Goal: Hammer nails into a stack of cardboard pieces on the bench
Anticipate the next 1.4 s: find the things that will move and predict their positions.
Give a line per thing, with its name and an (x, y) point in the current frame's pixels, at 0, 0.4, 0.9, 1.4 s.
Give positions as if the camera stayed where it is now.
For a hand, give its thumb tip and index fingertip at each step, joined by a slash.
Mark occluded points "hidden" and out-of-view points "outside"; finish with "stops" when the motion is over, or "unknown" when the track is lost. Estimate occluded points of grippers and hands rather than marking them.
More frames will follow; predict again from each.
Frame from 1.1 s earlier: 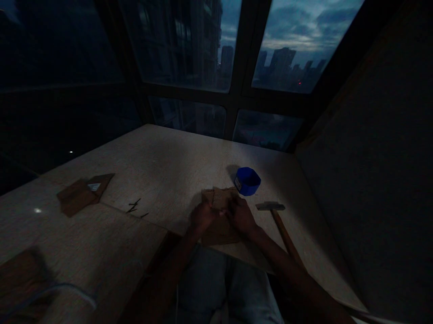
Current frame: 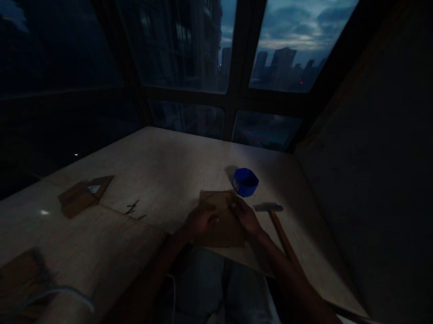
left hand: (217, 219)/(217, 210) (203, 215)/(197, 205) (208, 217)/(208, 214) (216, 213)/(212, 207)
right hand: (233, 204)/(231, 195) (230, 211)/(230, 197) (229, 211)/(227, 204) (225, 214)/(224, 202)

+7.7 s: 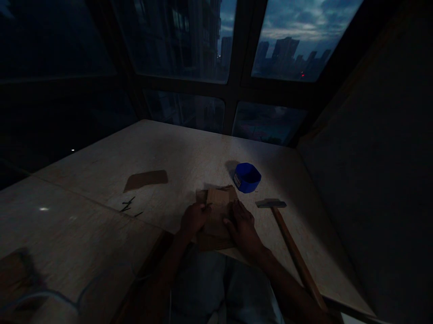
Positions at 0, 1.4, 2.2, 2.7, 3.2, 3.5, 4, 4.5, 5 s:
small brown cardboard piece: (216, 216) (221, 210) (217, 204) stops
left hand: (211, 205)/(208, 216) (207, 215)/(209, 228) (210, 206)/(211, 199) (212, 207)/(213, 201) (185, 205)/(184, 193) (193, 213)/(189, 199) (191, 216)/(189, 203) (174, 221)/(172, 210) (132, 216)/(132, 205)
right hand: (226, 219)/(230, 203) (236, 200)/(231, 195) (222, 213)/(218, 201) (222, 214)/(220, 197) (229, 210)/(225, 194) (200, 220)/(196, 211) (197, 226)/(186, 221) (195, 221)/(198, 222) (205, 213)/(214, 211)

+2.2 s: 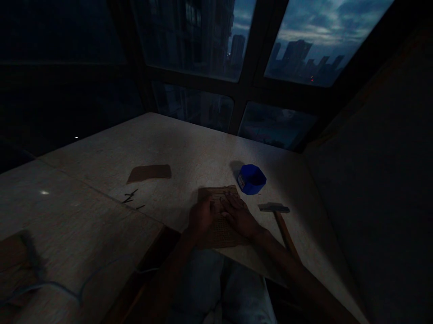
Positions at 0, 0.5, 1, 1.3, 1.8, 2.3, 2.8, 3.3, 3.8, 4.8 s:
dark metal nail: hidden hidden hidden hidden hidden hidden (122, 203) (219, 219) (224, 206) (232, 195)
left hand: (212, 204)/(213, 197) (214, 206)/(215, 200) (188, 201)/(187, 189) (196, 210)/(193, 195) (194, 213)/(192, 199) (176, 216)/(174, 205) (134, 208)/(135, 197) (214, 227)/(218, 217) (221, 202)/(223, 203) (229, 194)/(233, 195)
right hand: (223, 213)/(220, 200) (223, 213)/(222, 196) (232, 210)/(229, 194) (203, 218)/(199, 209) (199, 223)/(188, 218) (198, 218)/(201, 220) (209, 211)/(217, 210) (220, 220)/(223, 220) (229, 211)/(225, 212) (228, 220)/(222, 206)

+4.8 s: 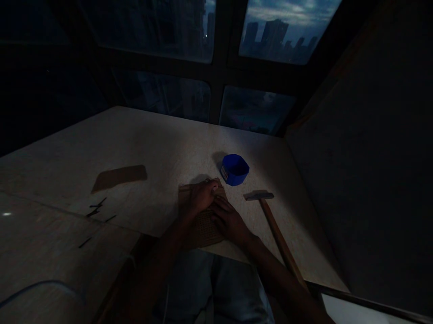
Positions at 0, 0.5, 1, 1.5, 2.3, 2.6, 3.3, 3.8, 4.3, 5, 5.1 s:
wooden-handled hammer: (275, 227) (275, 227) (276, 228) (274, 236) (245, 227) (248, 220) (243, 209) (240, 212) (241, 212) (242, 209) (238, 212)
left hand: (213, 190)/(217, 189) (213, 190)/(217, 189) (216, 186)/(217, 187) (215, 187)/(218, 187) (216, 189)/(220, 190) (215, 189)/(220, 191) (217, 191)/(221, 193) (216, 192)/(220, 195) (218, 192)/(219, 189) (221, 198)/(217, 194) (221, 197)/(217, 195)
right hand: (213, 217)/(206, 204) (232, 208)/(225, 202) (265, 210)/(263, 208) (261, 214)/(258, 211) (229, 205)/(228, 202) (234, 197)/(231, 197) (229, 190)/(224, 187) (226, 194)/(221, 195) (229, 191)/(224, 190) (229, 190)/(225, 187) (225, 193)/(221, 190)

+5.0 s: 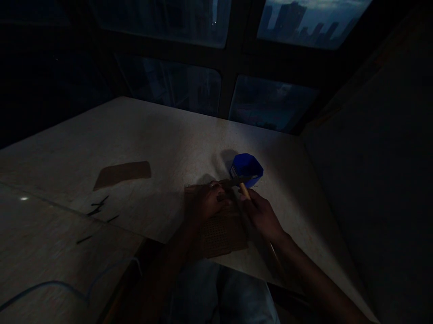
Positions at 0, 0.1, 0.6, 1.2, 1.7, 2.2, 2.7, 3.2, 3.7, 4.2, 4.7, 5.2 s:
large corrugated cardboard sheet: (216, 223) (216, 223) (216, 223) (209, 225) (209, 225) (206, 228) (210, 223) (211, 222) (208, 227) (214, 225) stops
wooden-handled hammer: (258, 221) (252, 223) (268, 225) (257, 237) (243, 223) (241, 226) (233, 230) (235, 229) (270, 233) (260, 246) (259, 244) (257, 246)
left hand: (230, 201)/(226, 196) (230, 200)/(225, 197) (232, 204)/(227, 195) (225, 204)/(218, 194) (219, 199)/(212, 183) (214, 193)/(215, 191) (205, 190)/(203, 187) (204, 191)/(203, 189) (218, 199)/(218, 197) (229, 205)/(229, 200) (227, 200)/(229, 199) (227, 199)/(231, 197)
right hand: (242, 196)/(236, 191) (237, 198)/(231, 194) (251, 198)/(247, 196) (238, 210)/(241, 207) (226, 199)/(233, 195) (222, 205)/(226, 197) (219, 209)/(221, 202) (224, 202)/(227, 199) (255, 211)/(258, 204) (240, 216)/(239, 212) stops

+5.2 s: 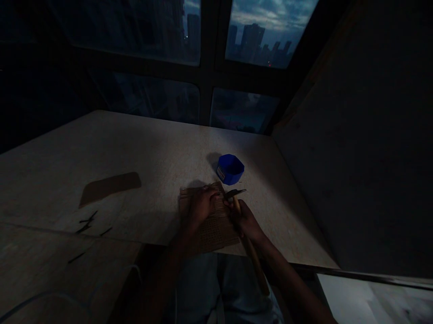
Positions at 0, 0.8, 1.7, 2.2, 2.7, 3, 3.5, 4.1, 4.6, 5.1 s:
wooden-handled hammer: (246, 230) (245, 232) (251, 230) (260, 245) (265, 248) (264, 246) (247, 229) (239, 228) stops
dark metal nail: (76, 257) (76, 257) (76, 257) (68, 265) (83, 249) (182, 199) (216, 192) (218, 193) stops
left hand: (217, 196)/(221, 194) (217, 194)/(220, 194) (206, 199)/(208, 190) (68, 263)/(69, 249) (85, 250)/(96, 245) (181, 203)/(184, 200) (211, 193)/(216, 191) (216, 192)/(221, 194) (213, 196)/(217, 195) (213, 196)/(216, 199)
right hand: (229, 211)/(231, 206) (230, 214)/(229, 207) (234, 208)/(235, 205) (241, 231)/(238, 224) (245, 232)/(243, 230) (246, 226)/(244, 225) (234, 208)/(233, 207) (226, 208)/(226, 203) stops

